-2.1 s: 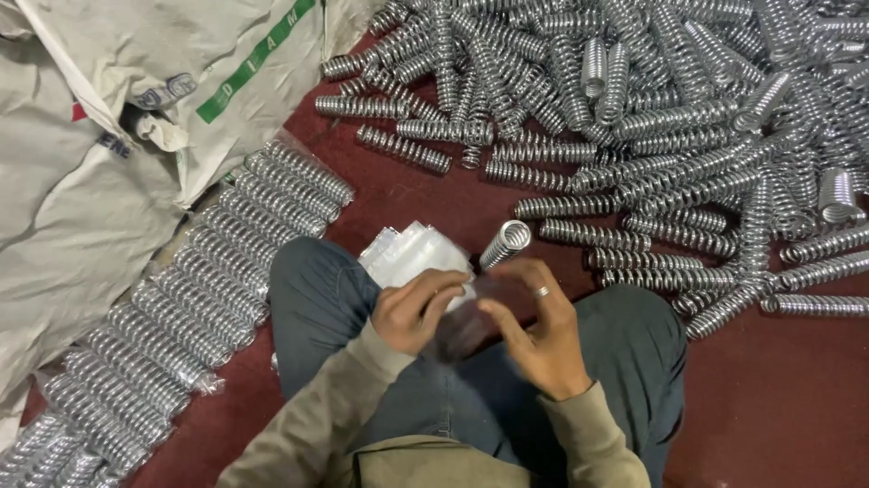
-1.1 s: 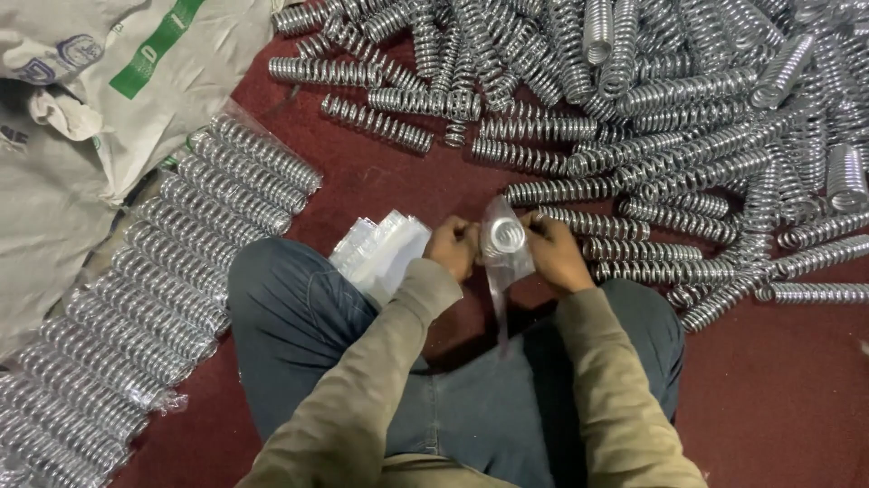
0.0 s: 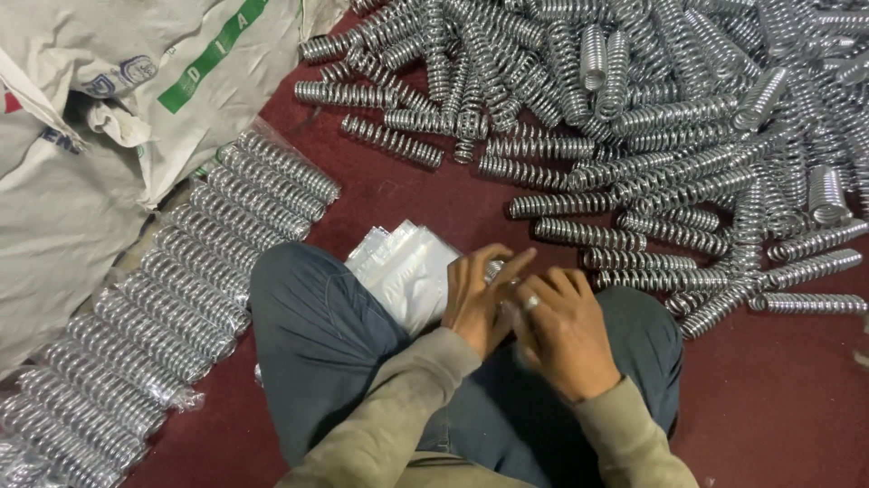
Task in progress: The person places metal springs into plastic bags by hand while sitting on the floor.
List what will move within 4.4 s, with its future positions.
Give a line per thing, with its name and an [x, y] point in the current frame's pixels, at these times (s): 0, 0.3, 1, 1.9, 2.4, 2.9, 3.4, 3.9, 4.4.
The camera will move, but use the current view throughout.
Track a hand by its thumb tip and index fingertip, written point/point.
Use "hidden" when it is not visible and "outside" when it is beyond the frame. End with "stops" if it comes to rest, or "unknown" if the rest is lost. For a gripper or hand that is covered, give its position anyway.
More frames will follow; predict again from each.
silver coil spring: [497, 274] [507, 271] [322, 143] [289, 154] stops
silver coil spring: [589, 235] [589, 235] [589, 235] [532, 240] [511, 250] [511, 250] [511, 250] [515, 252] [517, 293]
clear plastic bag: [497, 274] [506, 272] [322, 144] [289, 154] stops
clear plastic bag: hidden hidden [413, 290] [414, 283] [448, 302] [501, 416] [532, 286] [510, 249] [512, 289]
left hand: [513, 307]/[529, 253] [540, 306]/[550, 285] [361, 196]/[354, 156] [394, 272]/[380, 258] [447, 263]/[452, 236] [515, 341]/[519, 330] [493, 229]/[487, 237] [503, 279]/[487, 240] [511, 317]/[503, 261]
right hand: [523, 310]/[516, 307] [552, 293]/[567, 259] [619, 268]/[633, 257] [525, 243]/[555, 235] [476, 291]/[511, 235] [544, 312]/[539, 317] [534, 230]/[533, 231] [503, 272]/[511, 258] [525, 283]/[521, 262]

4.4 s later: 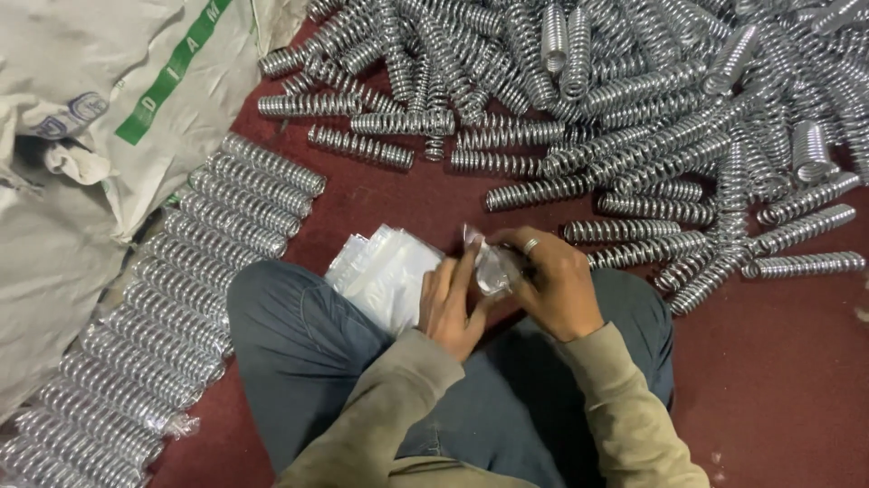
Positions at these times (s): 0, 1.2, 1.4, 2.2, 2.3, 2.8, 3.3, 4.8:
silver coil spring: [492, 268] [491, 315] [507, 322] [275, 146] [274, 146] [283, 136] stops
silver coil spring: [361, 146] [361, 146] [361, 146] [361, 146] [361, 146] [408, 181] [490, 206] [487, 238]
clear plastic bag: [489, 266] [491, 315] [507, 322] [275, 146] [274, 146] [283, 136] stops
clear plastic bag: hidden hidden hidden [362, 243] [362, 243] [362, 243] [378, 278] [450, 337]
left hand: [493, 293]/[477, 240] [531, 334]/[536, 332] [497, 342]/[513, 307] [330, 169]/[298, 145] [329, 171]/[298, 145] [381, 265]/[363, 244] [357, 255]/[358, 254] [470, 246]/[485, 258]
right hand: [498, 258]/[493, 238] [534, 328]/[519, 286] [515, 320]/[503, 275] [447, 255]/[442, 241] [408, 198]/[406, 181] [435, 219]/[446, 197] [473, 234]/[492, 213] [506, 266]/[509, 272]

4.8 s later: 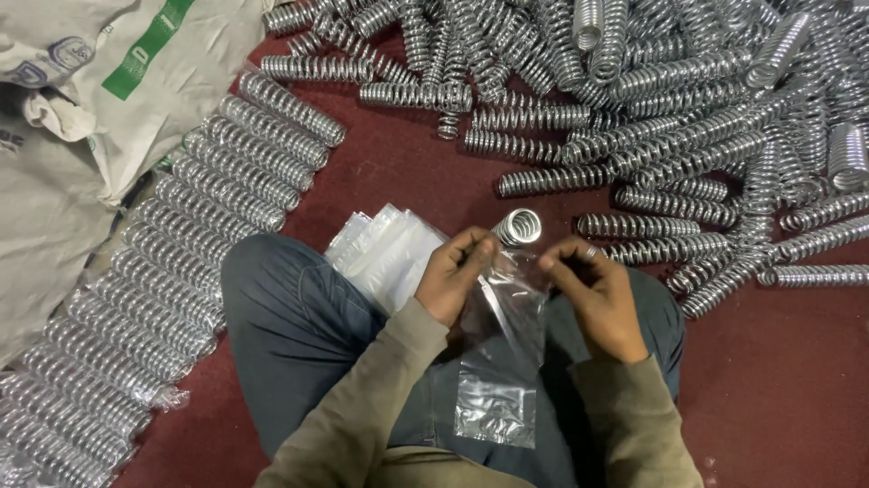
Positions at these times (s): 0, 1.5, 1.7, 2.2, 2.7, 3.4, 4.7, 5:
silver coil spring: [513, 230] [488, 232] [495, 236] [507, 274] [103, 305] hidden hidden hidden
silver coil spring: [555, 180] [555, 180] [555, 180] [555, 180] [555, 180] [565, 190] [504, 217] [504, 217]
clear plastic bag: [500, 346] [478, 252] [477, 252] [479, 280] [63, 315] hidden hidden hidden
clear plastic bag: hidden hidden hidden hidden [386, 270] [386, 270] [479, 327] [519, 387]
left hand: [495, 238]/[510, 251] [506, 293]/[475, 236] [500, 250]/[516, 221] [520, 295]/[470, 251] [147, 324]/[60, 314] [350, 266]/[347, 254] [471, 296]/[472, 282] [494, 308]/[495, 303]
right hand: [532, 261]/[534, 267] [513, 252]/[497, 232] [497, 264]/[484, 261] [524, 280]/[512, 264] [458, 315]/[446, 285] [518, 195]/[513, 184] [512, 274]/[519, 273] [506, 306]/[511, 305]

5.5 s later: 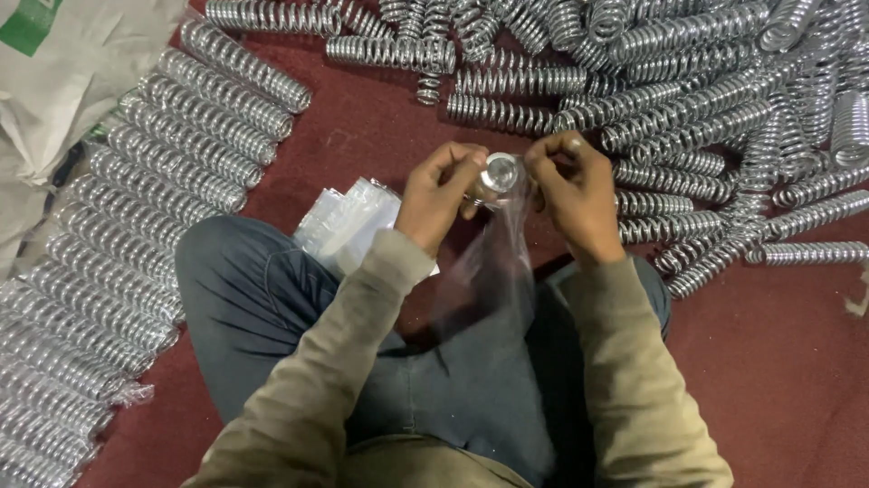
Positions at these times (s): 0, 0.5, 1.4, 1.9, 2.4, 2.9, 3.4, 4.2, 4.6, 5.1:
silver coil spring: [494, 180] [490, 187] [509, 287] [321, 230] [126, 293] hidden hidden hidden hidden hidden
silver coil spring: [652, 205] [652, 205] [652, 205] [652, 205] [652, 205] [630, 186] [508, 135] [508, 137] [508, 137] [509, 153]
clear plastic bag: [492, 264] [477, 177] [510, 291] [318, 228] [127, 293] hidden hidden hidden hidden hidden
clear plastic bag: hidden hidden hidden hidden [376, 238] [376, 238] [398, 204] [487, 302] [485, 239] [496, 142]
left hand: [484, 157]/[489, 164] [478, 217]/[469, 172] [547, 277]/[524, 297] [344, 261]/[343, 222] [192, 356]/[150, 297] [265, 248]/[244, 216] [340, 160]/[339, 156] [475, 232]/[483, 220] [474, 142]/[488, 148] [476, 171]/[455, 139]
right hand: [527, 155]/[524, 161] [505, 205]/[504, 175] [533, 281]/[545, 238] [514, 308]/[519, 259] [569, 265]/[567, 222] [582, 181]/[581, 156] [503, 126]/[516, 83] [510, 224]/[523, 224] [531, 158]/[530, 165] [517, 170]/[527, 151]

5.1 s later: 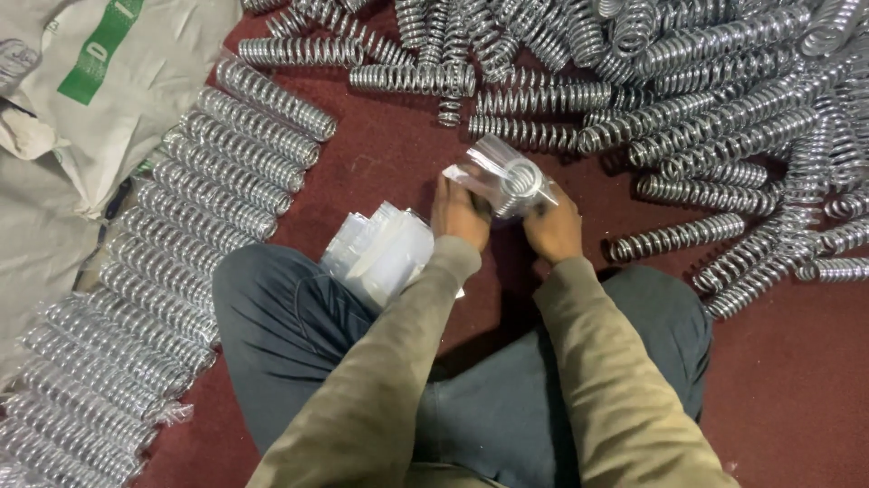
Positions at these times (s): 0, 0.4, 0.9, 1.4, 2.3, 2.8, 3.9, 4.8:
silver coil spring: [516, 187] [503, 154] [509, 257] [432, 268] hidden hidden hidden hidden
silver coil spring: [675, 237] [675, 237] [675, 237] [675, 237] [628, 213] [528, 166] [541, 159] [541, 159]
clear plastic bag: [502, 176] [500, 145] [509, 253] [434, 265] hidden hidden hidden hidden
clear plastic bag: hidden hidden hidden hidden [384, 275] [417, 243] [477, 390] [492, 349]
left hand: [485, 204]/[463, 172] [519, 210]/[482, 186] [542, 264]/[536, 230] [466, 286]/[469, 245] [236, 262]/[234, 256] [373, 207]/[374, 201] [488, 263]/[499, 290] [478, 362]/[464, 314]
right hand: [526, 203]/[536, 182] [489, 248]/[519, 188] [517, 293]/[514, 280] [511, 299]/[521, 245] [606, 214]/[604, 194] [577, 133]/[546, 120] [551, 277]/[538, 261] [522, 332]/[526, 337]

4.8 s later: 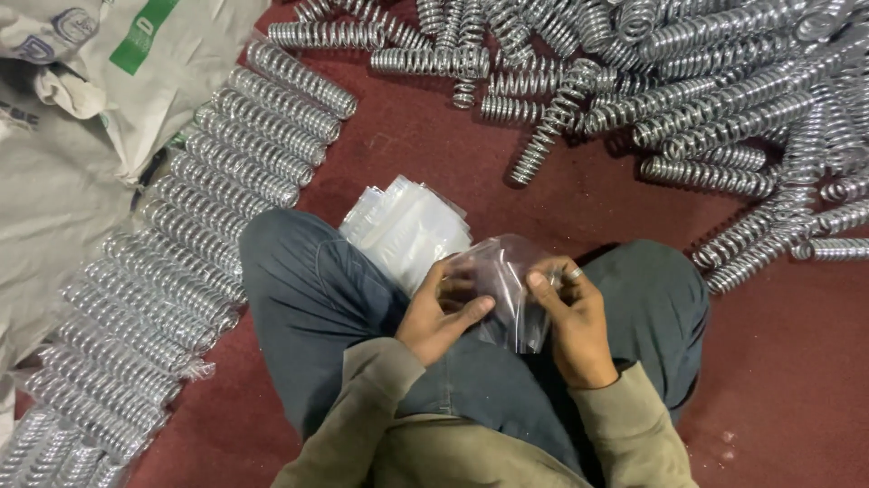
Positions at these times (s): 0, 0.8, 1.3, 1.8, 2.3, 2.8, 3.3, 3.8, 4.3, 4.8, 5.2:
silver coil spring: [553, 122] [553, 122] [553, 122] [553, 122] [521, 138] [512, 160] [529, 170] [509, 199] [502, 215] [250, 168] [205, 243]
clear plastic bag: [502, 291] [487, 315] [509, 317] [528, 323] [550, 155] [529, 196] [532, 169] [512, 196] [502, 215] [237, 171] [197, 246]
left hand: [489, 302]/[475, 265] [479, 286]/[474, 255] [507, 322]/[504, 291] [530, 252]/[543, 278] [534, 70]/[540, 81] [502, 125]/[503, 144] [509, 209]/[497, 160] [522, 271]/[492, 204] [557, 236]/[558, 212] [289, 188]/[290, 168] [260, 279]/[238, 245]
right hand: [531, 274]/[535, 281] [531, 316]/[522, 344] [515, 272]/[525, 267] [567, 245]/[561, 257] [566, 70]/[561, 72] [537, 136]/[528, 138] [536, 198]/[531, 171] [518, 231]/[503, 218] [535, 230]/[542, 174] [505, 290]/[501, 269] [473, 331]/[464, 313]

